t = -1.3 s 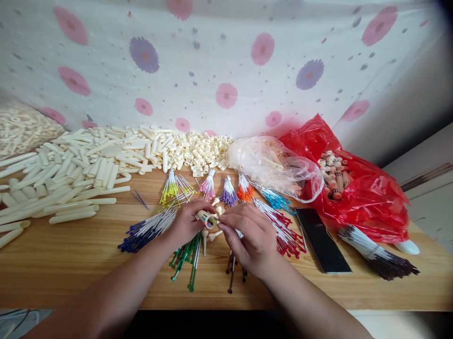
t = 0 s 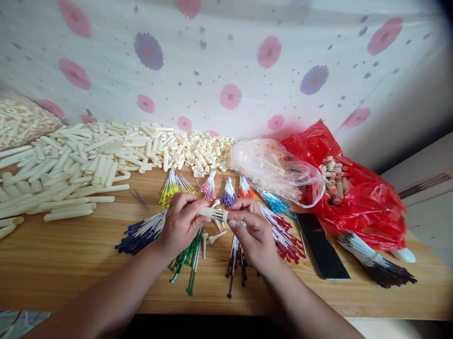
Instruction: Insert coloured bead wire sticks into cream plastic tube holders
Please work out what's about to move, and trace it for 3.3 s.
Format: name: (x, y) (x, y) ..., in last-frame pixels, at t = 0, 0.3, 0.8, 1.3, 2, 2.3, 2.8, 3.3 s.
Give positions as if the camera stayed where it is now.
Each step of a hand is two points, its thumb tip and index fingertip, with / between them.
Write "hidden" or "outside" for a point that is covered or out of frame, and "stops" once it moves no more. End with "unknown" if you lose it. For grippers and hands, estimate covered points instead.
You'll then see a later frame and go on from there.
cream plastic tube holder: (214, 214) (212, 208) (213, 210) (203, 210) (179, 204) (188, 215) (201, 222) (200, 218)
dark-tipped bead wire stick: hidden hidden hidden (246, 227) (210, 213) (229, 212) (239, 262) (215, 254)
left hand: (210, 218)/(210, 204) (207, 213)/(210, 207) (212, 216)/(212, 209) (215, 217)/(212, 213) (210, 213)/(209, 212) (214, 219)/(214, 221) (215, 217)/(214, 218) (212, 216)/(213, 214)
right hand: (231, 222)/(223, 222) (261, 231)/(255, 233) (263, 250)/(267, 250) (258, 239)/(260, 245) (225, 240)/(224, 229) (260, 227)/(257, 226) (251, 273)/(241, 287) (230, 272)/(218, 286)

